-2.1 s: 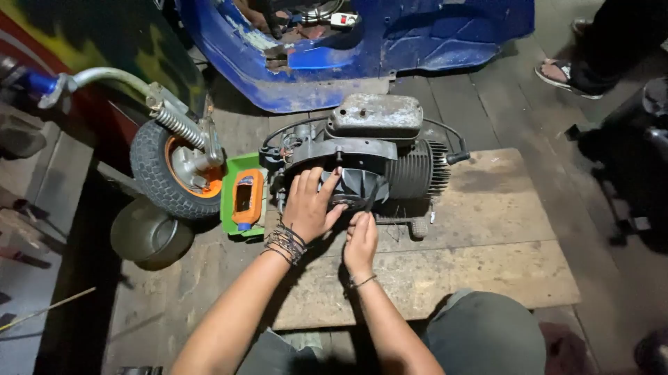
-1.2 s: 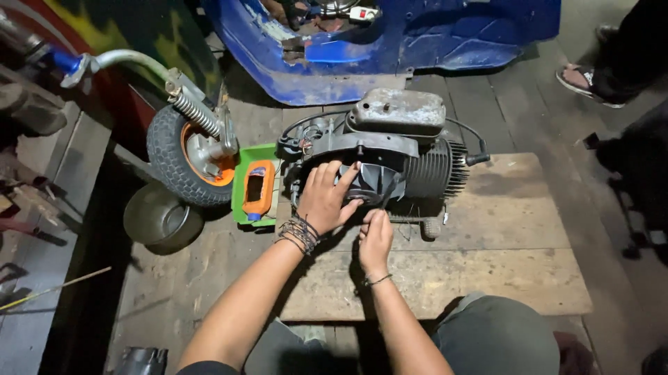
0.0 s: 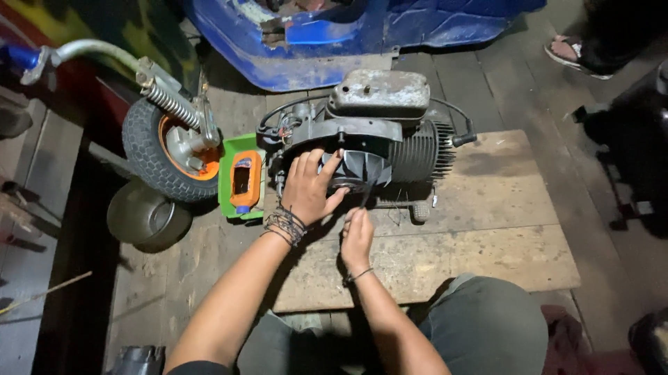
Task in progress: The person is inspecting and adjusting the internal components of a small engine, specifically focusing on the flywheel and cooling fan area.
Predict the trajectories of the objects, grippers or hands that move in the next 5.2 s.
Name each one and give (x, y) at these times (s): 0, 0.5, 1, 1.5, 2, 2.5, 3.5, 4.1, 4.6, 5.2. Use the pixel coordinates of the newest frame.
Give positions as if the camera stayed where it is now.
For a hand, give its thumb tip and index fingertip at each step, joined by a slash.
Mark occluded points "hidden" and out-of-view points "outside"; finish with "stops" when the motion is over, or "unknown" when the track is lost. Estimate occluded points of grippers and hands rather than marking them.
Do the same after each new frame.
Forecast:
flat dark metal tool: (367, 194) (372, 188) (371, 188) (371, 187) (372, 185) (387, 181) (375, 189) (365, 192) (366, 200) (370, 182)
left hand: (347, 186)/(342, 150) (345, 185)/(342, 148) (346, 186)/(342, 149) (346, 184)/(342, 146) (346, 185)/(343, 148) (347, 186)/(343, 150) (346, 186)/(343, 150) (348, 185)/(343, 149) (346, 185)/(351, 151) (344, 183)/(356, 146)
right hand: (365, 211)/(347, 220) (370, 202)/(352, 212) (368, 203)/(352, 214) (374, 203)/(352, 211) (370, 200)/(351, 210) (378, 198)/(363, 198) (371, 202)/(354, 210) (355, 208)/(345, 220) (354, 218)/(346, 225) (364, 201)/(352, 214)

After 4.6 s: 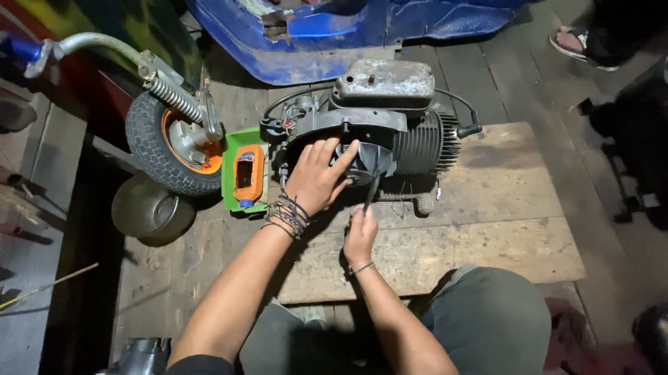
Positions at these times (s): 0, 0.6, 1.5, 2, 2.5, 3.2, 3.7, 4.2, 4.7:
flat dark metal tool: (372, 192) (376, 173) (388, 184) (369, 192) (379, 179) (369, 185) (373, 186) (381, 178) (379, 180)
left hand: (351, 176)/(357, 141) (350, 175)/(362, 137) (356, 162)/(378, 144) (356, 163)/(371, 138) (357, 175)/(362, 144) stops
right hand: (360, 209)/(351, 217) (369, 192)/(357, 205) (375, 202)/(369, 193) (362, 212)/(352, 219) (371, 197)/(356, 205) (362, 206)/(348, 220) (369, 204)/(349, 217) (381, 195)/(356, 208) (378, 198)/(357, 209)

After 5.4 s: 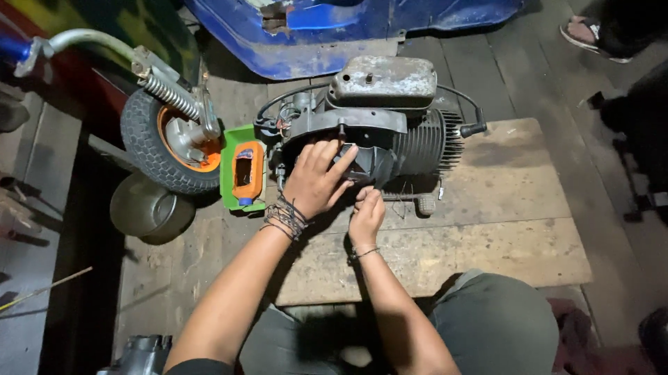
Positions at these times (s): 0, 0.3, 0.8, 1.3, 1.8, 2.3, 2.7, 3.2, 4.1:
flat dark metal tool: (382, 174) (382, 175) (387, 170) (378, 177) (371, 184) (374, 184) (377, 184) (364, 190) (369, 188)
right hand: (379, 191)/(358, 201) (379, 194)/(358, 202) (384, 184)/(362, 198) (375, 193)/(351, 212) (365, 202)/(351, 225) (368, 203)/(350, 224) (376, 201)/(356, 220) (359, 206)/(344, 228) (361, 208)/(347, 213)

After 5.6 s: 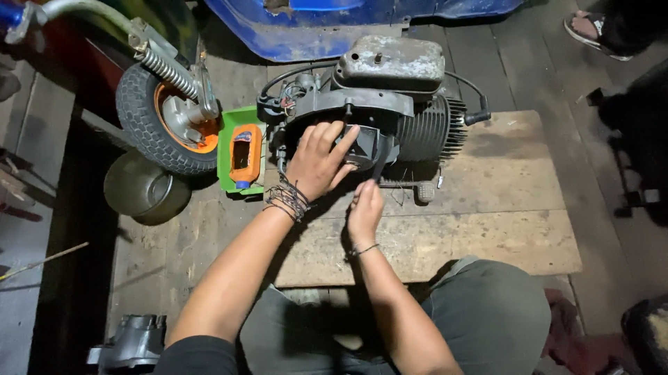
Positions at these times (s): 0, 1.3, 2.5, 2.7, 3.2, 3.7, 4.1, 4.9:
flat dark metal tool: (380, 166) (369, 172) (383, 158) (370, 178) (367, 181) (372, 174) (375, 173) (380, 170)
right hand: (374, 182)/(357, 195) (360, 190)/(347, 205) (381, 175)/(355, 191) (366, 191)/(348, 206) (361, 196)/(345, 211) (366, 191)/(351, 208) (369, 190)/(348, 206) (381, 184)/(354, 199)

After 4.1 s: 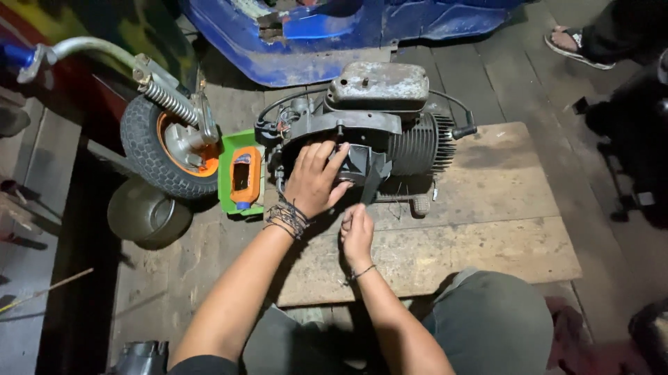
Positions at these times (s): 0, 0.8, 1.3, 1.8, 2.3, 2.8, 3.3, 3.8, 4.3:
flat dark metal tool: (371, 189) (376, 186) (373, 197) (366, 186) (351, 203) (380, 178) (393, 184) (371, 180) (368, 179)
left hand: (352, 180)/(348, 144) (353, 180)/(350, 144) (353, 179)/(350, 143) (354, 179)/(351, 143) (351, 178)/(350, 142) (354, 181)/(352, 145) (355, 178)/(354, 143) (352, 180)/(367, 147) (351, 177)/(355, 139)
right hand: (366, 205)/(346, 221) (377, 199)/(352, 214) (371, 212)/(351, 221) (361, 201)/(341, 220) (348, 220)/(331, 232) (375, 200)/(361, 191) (382, 204)/(370, 198) (367, 198)/(351, 205) (362, 196)/(347, 207)

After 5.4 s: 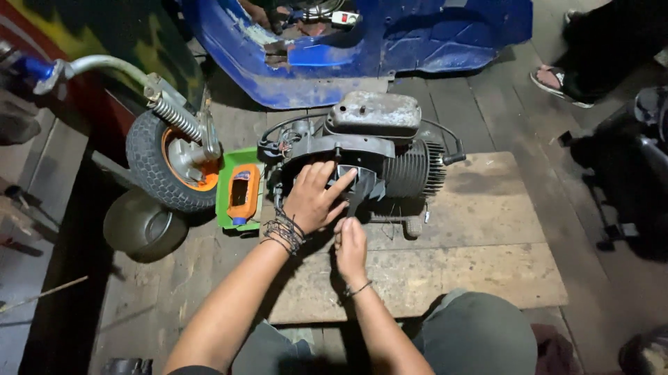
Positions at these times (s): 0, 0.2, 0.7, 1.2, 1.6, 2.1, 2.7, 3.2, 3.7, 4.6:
flat dark metal tool: (357, 200) (360, 199) (358, 205) (357, 207) (356, 207) (353, 216) (372, 197) (362, 202) (361, 205) (368, 197)
right hand: (352, 221)/(337, 232) (356, 219)/(343, 232) (356, 224)/(342, 238) (354, 225)/(339, 239) (353, 225)/(338, 238) (348, 234)/(335, 243) (366, 219)/(355, 213) (353, 222)/(347, 224) (359, 224)/(344, 235) (366, 214)/(349, 229)

